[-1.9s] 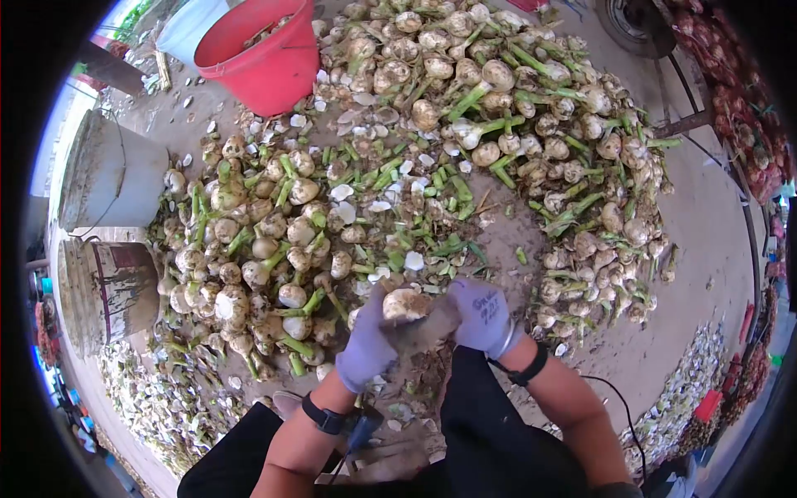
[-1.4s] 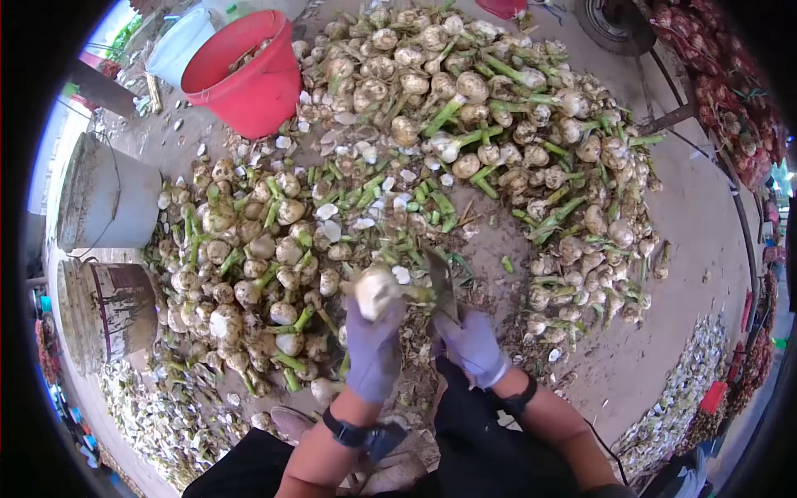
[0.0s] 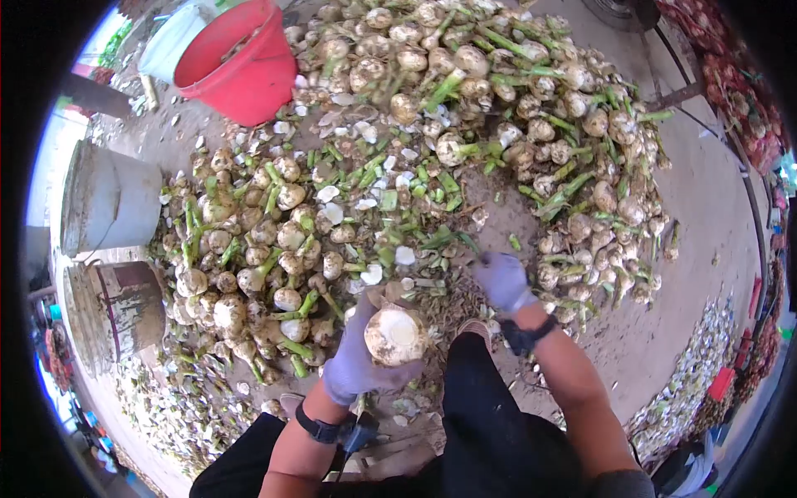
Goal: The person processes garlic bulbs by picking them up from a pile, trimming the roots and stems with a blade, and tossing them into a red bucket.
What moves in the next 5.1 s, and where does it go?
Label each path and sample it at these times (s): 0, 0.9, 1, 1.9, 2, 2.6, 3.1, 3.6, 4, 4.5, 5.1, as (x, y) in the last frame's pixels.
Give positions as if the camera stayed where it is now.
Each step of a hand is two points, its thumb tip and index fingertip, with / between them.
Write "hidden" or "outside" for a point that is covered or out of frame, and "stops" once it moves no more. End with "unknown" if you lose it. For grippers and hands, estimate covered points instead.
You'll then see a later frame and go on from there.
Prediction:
broad steel knife: (468, 247) (442, 159) (431, 181) (424, 299) (402, 330) (409, 331) (444, 244) (432, 227) (454, 183) (398, 325) (446, 253)
garlic bulb: (395, 335) (236, 242) (236, 242) hidden hidden hidden hidden hidden hidden hidden hidden
garlic bulb: (450, 149) (441, 178) (422, 201) (328, 176) stops
garlic bulb: hidden hidden hidden (383, 289) (392, 291) (397, 296) (408, 323) (287, 272) (204, 286) hidden hidden
garlic bulb: hidden (481, 154) (481, 154) (481, 154) (481, 154) (481, 154) (481, 154) (481, 154) (472, 171) (390, 288) (368, 263)
left hand: (405, 357)/(393, 283) (347, 280)/(360, 260) (383, 273)/(383, 253) (410, 311)/(379, 261) (406, 308)/(392, 271) (416, 334)/(393, 269) (420, 348)/(403, 286) (303, 269)/(295, 244) (357, 248)/(377, 240) (364, 262)/(411, 265) (395, 269)/(374, 240)
right hand: (461, 277)/(473, 273) (466, 189)/(477, 177) (455, 215)/(472, 205) (455, 295)/(461, 272) (443, 320)/(445, 287) (449, 324)/(448, 293) (470, 267)/(475, 251) (441, 262)/(449, 257) (473, 220)/(482, 213) (453, 314)/(449, 283) (448, 280)/(449, 277)

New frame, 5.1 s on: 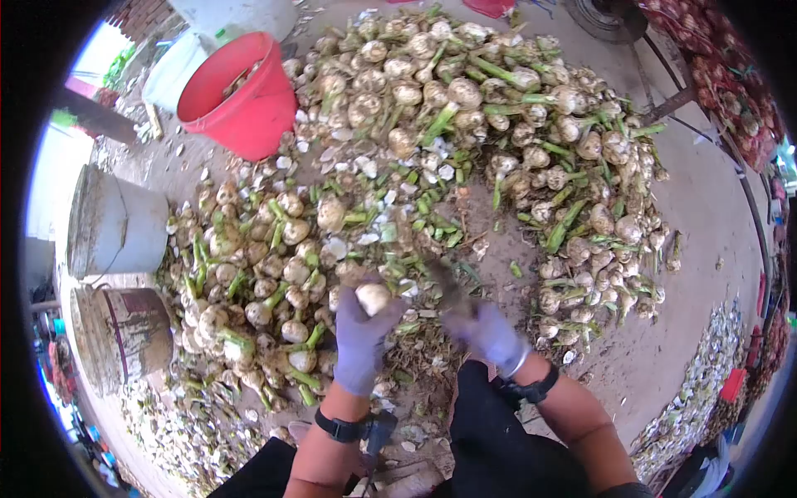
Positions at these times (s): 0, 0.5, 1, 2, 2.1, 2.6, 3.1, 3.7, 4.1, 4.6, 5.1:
broad steel knife: (447, 285) (396, 172) (412, 317) (435, 319) (417, 338) (412, 357) (420, 358) (474, 285) (464, 332) (527, 276) (436, 371)
garlic bulb: (502, 166) (502, 166) (502, 166) (397, 297) (402, 306) (400, 326) (406, 328) (416, 356) (413, 347) (282, 296) (282, 296)
garlic bulb: hidden hidden hidden hidden hidden hidden hidden (552, 269) (552, 269) (552, 269) (434, 329)
left hand: (397, 305)/(376, 277) (323, 278)/(343, 266) (414, 308)/(398, 270) (392, 306)/(389, 276) (372, 295)/(407, 286) (396, 323)/(416, 307) (405, 329)/(408, 305) (430, 374)/(417, 327) (411, 343)/(406, 319) (406, 331)/(397, 303) (401, 302)/(458, 309)
right hand: (449, 312)/(450, 308) (426, 186)/(430, 165) (459, 314)/(453, 284) (454, 339)/(456, 305) (456, 339)/(458, 309) (448, 335)/(451, 314) (453, 352)/(454, 329) (485, 307)/(493, 300) (462, 333)/(467, 329) (531, 312)/(546, 301) (480, 366)/(478, 331)

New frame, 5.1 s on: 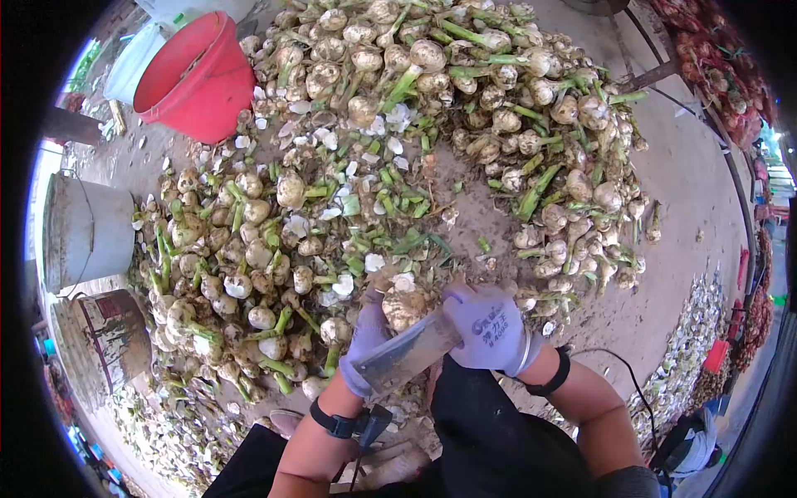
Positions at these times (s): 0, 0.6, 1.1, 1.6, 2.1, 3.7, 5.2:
broad steel knife: (406, 352) (456, 308) (499, 238) (476, 276) (404, 338) (403, 354) (410, 354)
garlic bulb: (405, 305) (383, 303) hidden hidden hidden hidden hidden
garlic bulb: (528, 237) (528, 237) (528, 237) (483, 287) (397, 309) hidden hidden
garlic bulb: hidden hidden hidden (529, 235) (529, 235) (392, 310) hidden
left hand: (365, 280)/(426, 284) (400, 328)/(377, 285) (240, 317)/(266, 289) (413, 300)/(429, 294) (371, 294)/(404, 283) (404, 319)/(397, 285) (439, 331)/(411, 280)
right hand: (454, 345)/(449, 308) (455, 312)/(458, 304) (514, 267)/(532, 257) (507, 295)/(515, 272) (450, 338)/(446, 305) (441, 344)/(441, 308) (458, 351)/(458, 318)

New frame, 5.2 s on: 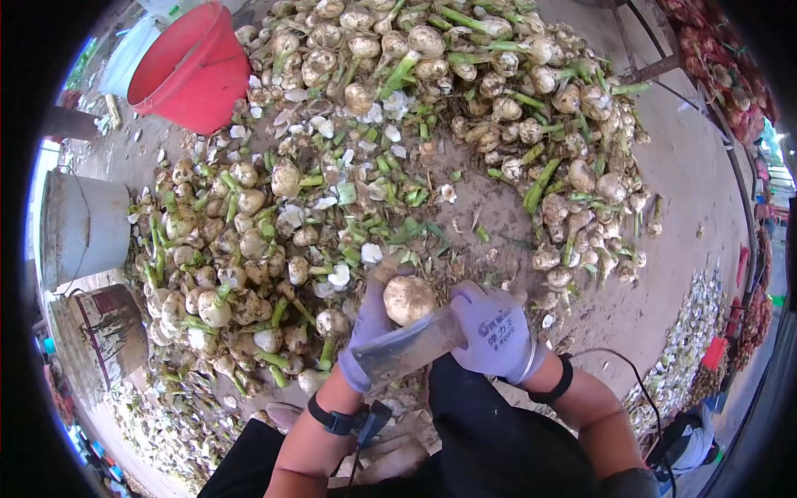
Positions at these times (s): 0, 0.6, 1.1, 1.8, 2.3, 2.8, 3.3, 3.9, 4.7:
broad steel knife: (407, 347) (480, 257) (490, 255) (504, 254) (478, 271) (439, 297) (455, 252) (490, 250) (405, 333)
garlic bulb: (408, 299) (400, 319) (335, 301) (263, 131) stops
garlic bulb: hidden hidden hidden hidden (495, 349) (388, 295) (391, 328) hidden hidden
left hand: (436, 323)/(408, 270) (418, 346)/(402, 287) (366, 317)/(339, 276) (460, 324)/(450, 290) (416, 318)/(416, 304) (405, 317)/(385, 262) (405, 340)/(384, 295) (300, 311)/(309, 272) (381, 285)/(405, 272)
right hand: (456, 344)/(457, 310) (489, 284)/(499, 278) (472, 310)/(477, 310) (512, 284)/(528, 271) (508, 362)/(515, 354) (452, 323)/(458, 289) (469, 275)/(476, 261) (513, 267)/(524, 249) (447, 328)/(448, 292)

